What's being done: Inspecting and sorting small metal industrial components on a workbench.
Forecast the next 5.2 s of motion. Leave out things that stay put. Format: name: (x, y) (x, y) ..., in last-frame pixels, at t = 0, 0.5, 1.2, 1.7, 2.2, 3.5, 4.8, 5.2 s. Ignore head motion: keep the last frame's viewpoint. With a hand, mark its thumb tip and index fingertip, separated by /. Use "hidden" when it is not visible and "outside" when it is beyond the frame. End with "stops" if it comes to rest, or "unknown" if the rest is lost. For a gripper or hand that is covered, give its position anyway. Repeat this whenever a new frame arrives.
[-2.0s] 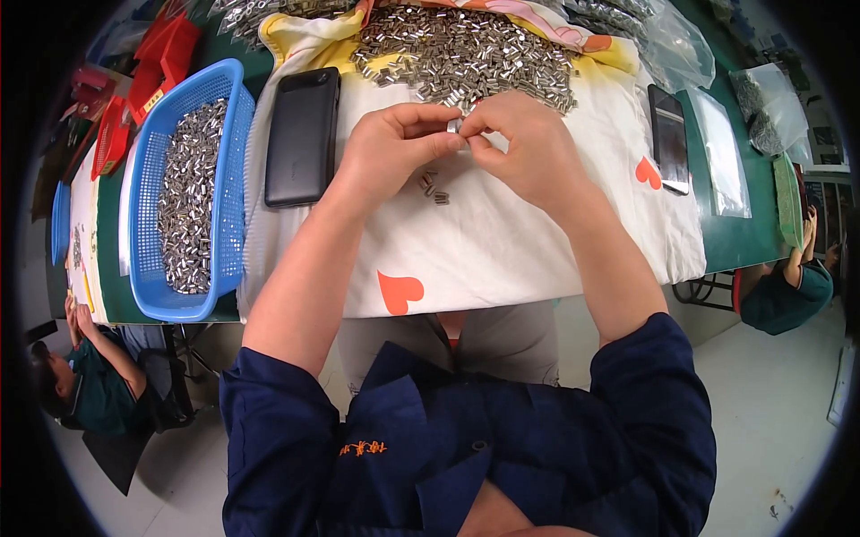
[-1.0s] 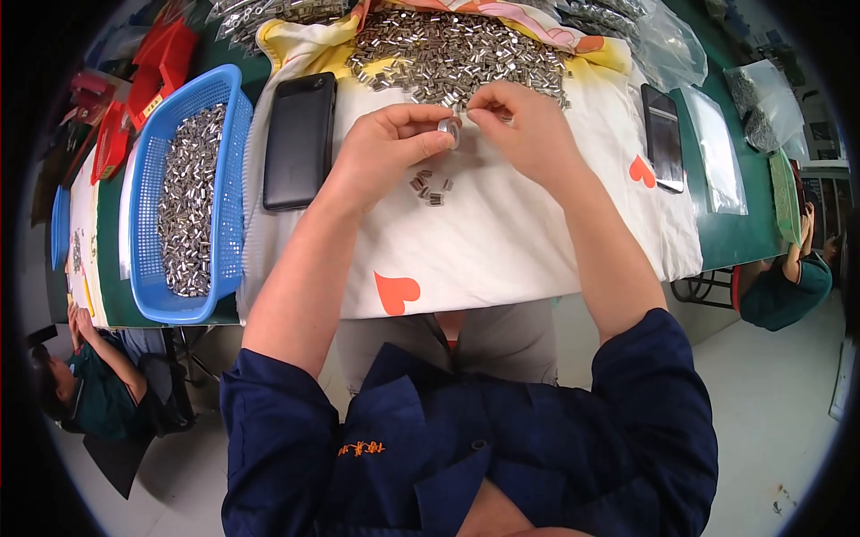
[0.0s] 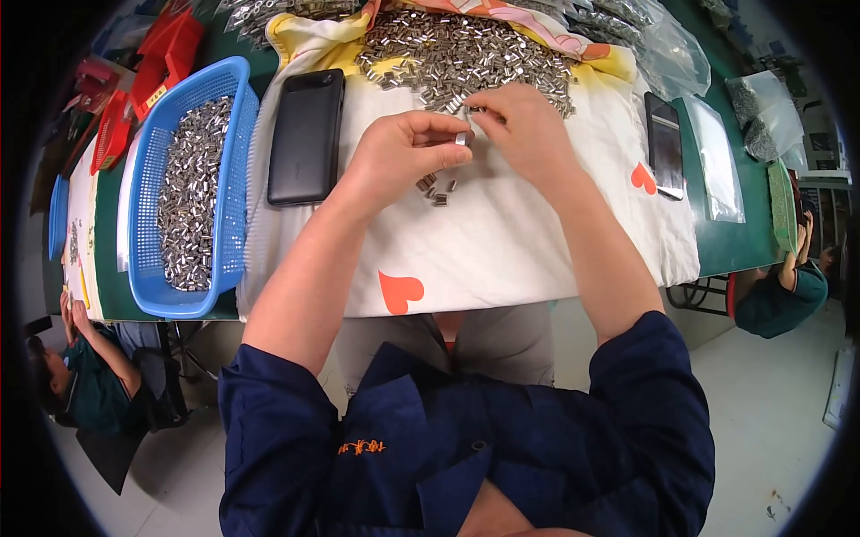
left hand: (462, 151)/(463, 132) (463, 156)/(467, 135) (454, 140)/(452, 121) (454, 140)/(453, 118) (466, 160)/(471, 138) (461, 150)/(461, 130) (451, 132)/(452, 114) (451, 134)/(452, 115)
right hand: (483, 115)/(479, 106) (489, 123)/(483, 119) (476, 137)/(477, 130) (477, 136)/(473, 127) (490, 111)/(491, 106) (490, 115)/(490, 110) (475, 129)/(470, 123) (479, 133)/(474, 126)

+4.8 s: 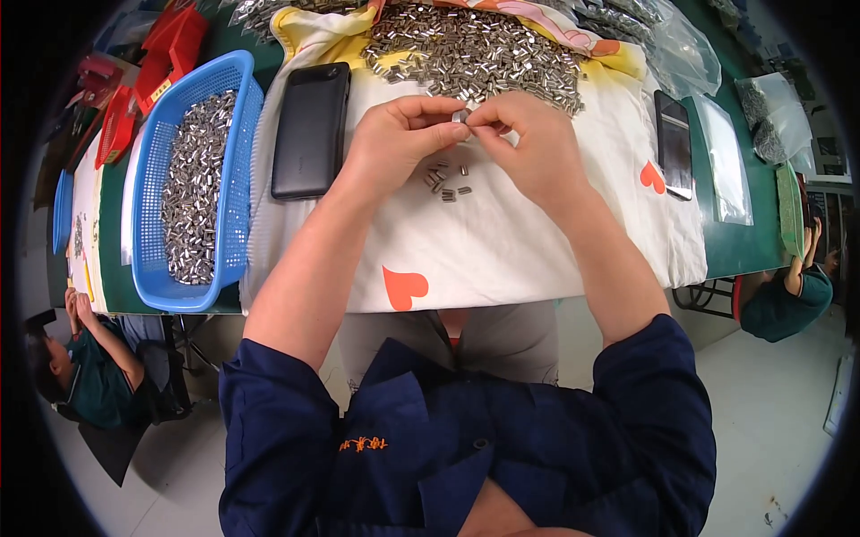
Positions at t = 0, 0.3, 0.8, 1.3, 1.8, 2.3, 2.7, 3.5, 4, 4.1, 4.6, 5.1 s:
silver ring gauge: (461, 118) (460, 120) (470, 130) (463, 122) (466, 124) (478, 140) (477, 139) (463, 121) (473, 134) (473, 133) (472, 133) (461, 121)
left hand: (457, 127)/(459, 109) (458, 129)/(459, 110) (466, 143)/(469, 122) (460, 127)/(460, 110) (465, 135)/(465, 111) (472, 157)/(478, 131) (470, 155)/(476, 130) (460, 133)/(461, 108) (468, 149)/(472, 123) (467, 147)/(473, 122) (465, 148)/(471, 123) (459, 132)/(461, 112)
right hand: (482, 124)/(477, 118) (486, 129)/(481, 121) (495, 109)/(492, 103) (485, 127)/(483, 123) (491, 128)/(488, 120) (487, 105)/(486, 97) (490, 103)/(488, 100) (479, 128)/(478, 115) (489, 103)/(487, 93) (486, 104)/(478, 95) (489, 110)/(485, 104) (489, 122)/(488, 113)

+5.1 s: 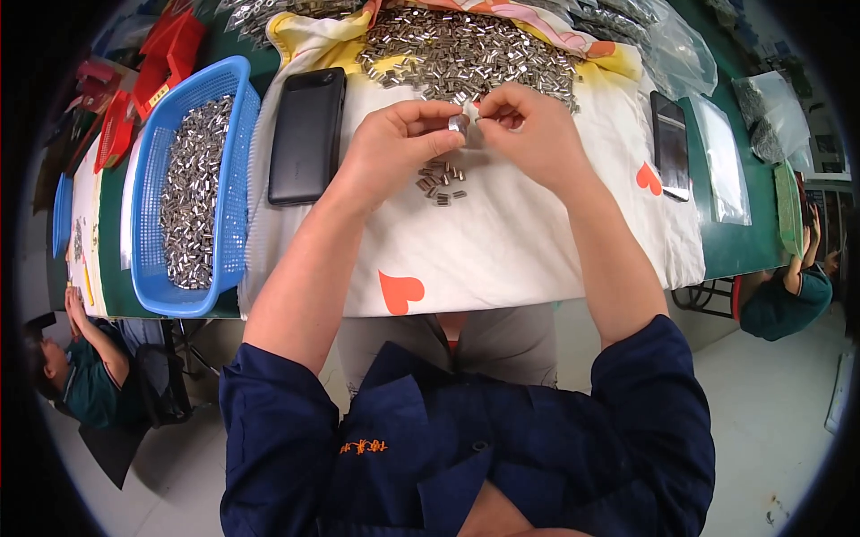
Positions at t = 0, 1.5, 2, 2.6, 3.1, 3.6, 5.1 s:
silver ring gauge: (458, 125) (456, 122) (459, 131) (462, 137) stops
small metal sleeve: hidden (478, 114) (466, 132) (484, 219) stops
right hand: (486, 126)/(485, 117) (493, 116)/(494, 113) (479, 139)/(480, 135) (487, 139)/(488, 129) (505, 112)/(507, 107) (500, 120)/(502, 119) (509, 115)/(515, 112)

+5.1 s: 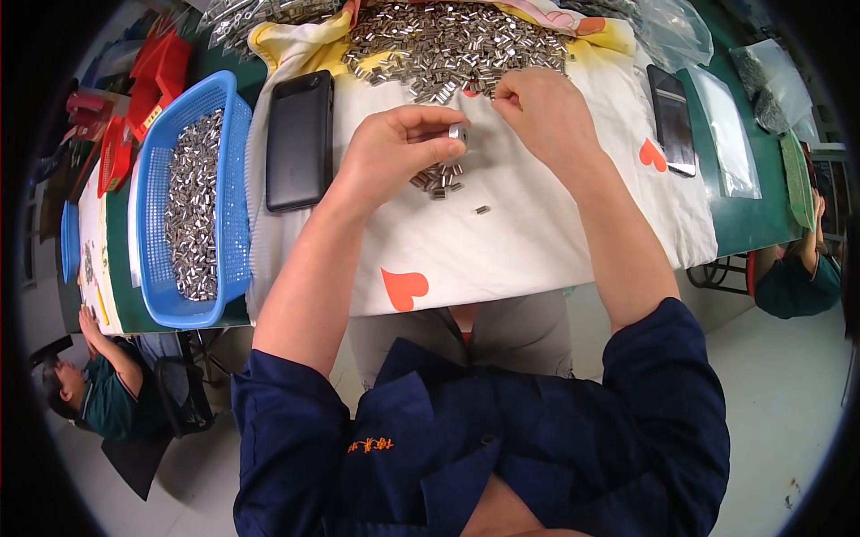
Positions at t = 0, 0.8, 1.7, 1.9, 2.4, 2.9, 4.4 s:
silver ring gauge: (457, 132) (446, 119) (456, 128) (459, 129) (450, 117) (464, 133) (444, 113)
right hand: (500, 101)/(506, 98) (470, 122)/(466, 115) (494, 99)/(496, 96) (484, 102)/(485, 95) (473, 124)/(469, 115) (484, 103)/(478, 92) (468, 117)/(459, 110)

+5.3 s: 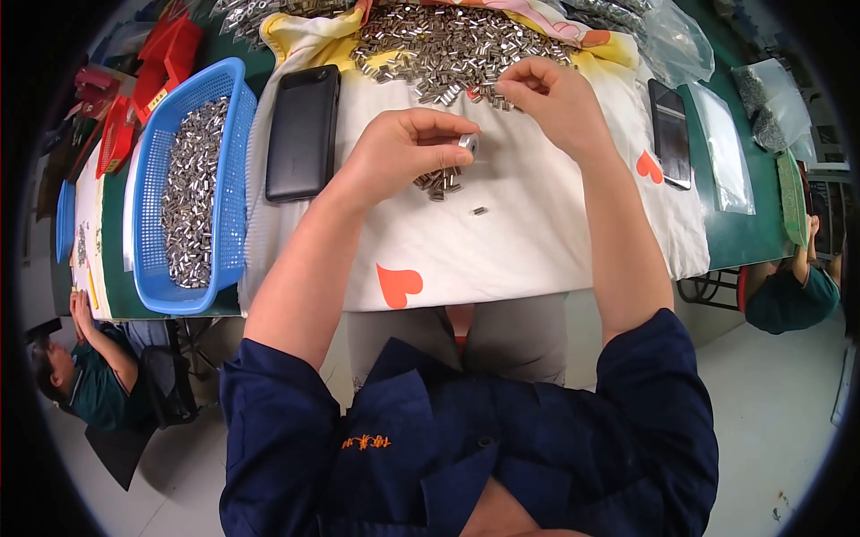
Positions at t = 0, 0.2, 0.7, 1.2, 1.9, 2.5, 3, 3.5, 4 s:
silver ring gauge: (468, 142) (466, 131) (451, 113) (453, 119) (462, 129) (451, 117) (456, 123) (468, 136) (453, 113)
left hand: (465, 152)/(470, 130) (465, 144)/(471, 122) (447, 117)/(448, 96) (452, 127)/(453, 105) (461, 141)/(465, 120) (449, 125)/(452, 101) (453, 130)/(455, 109) (464, 151)/(470, 128) (447, 118)/(451, 97)
right hand: (500, 88)/(502, 86) (486, 99)/(487, 88) (477, 115)/(471, 109) (477, 123)/(475, 118) (503, 109)/(501, 103) (480, 115)/(475, 113) (475, 127)/(473, 116) (489, 102)/(489, 91) (472, 112)/(466, 103)

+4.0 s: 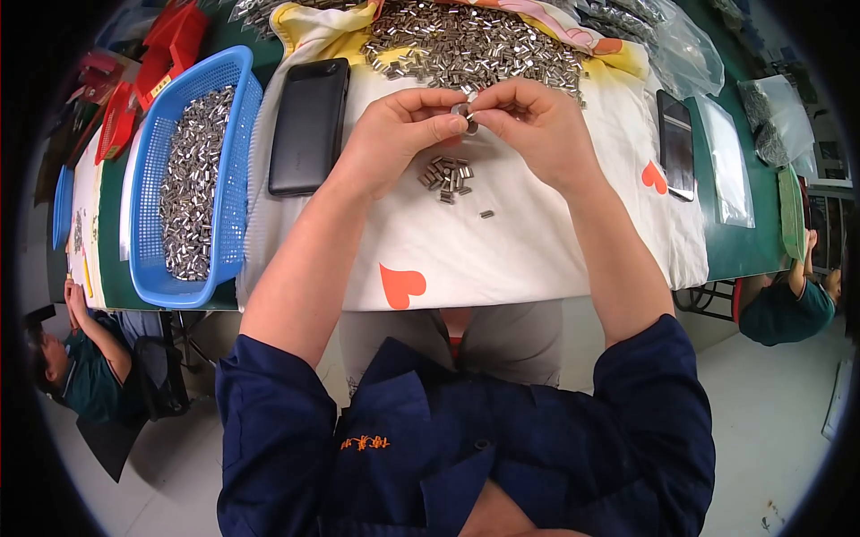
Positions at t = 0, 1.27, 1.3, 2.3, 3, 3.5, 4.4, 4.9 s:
silver ring gauge: (462, 114) (461, 117) (462, 117) (474, 137) (463, 120) (463, 118) (472, 127) (463, 118)
left hand: (457, 118)/(461, 98) (458, 122)/(461, 102) (457, 121)/(459, 100) (472, 146)/(477, 127) (458, 125)/(460, 104) (464, 131)/(465, 103) (470, 145)/(475, 118) (462, 132)/(463, 105)
right hand: (482, 114)/(477, 105) (505, 111)/(503, 106) (497, 112)/(493, 107) (512, 104)/(506, 94) (487, 127)/(481, 117) (488, 124)/(485, 116) (500, 107)/(497, 102) (482, 125)/(482, 114)

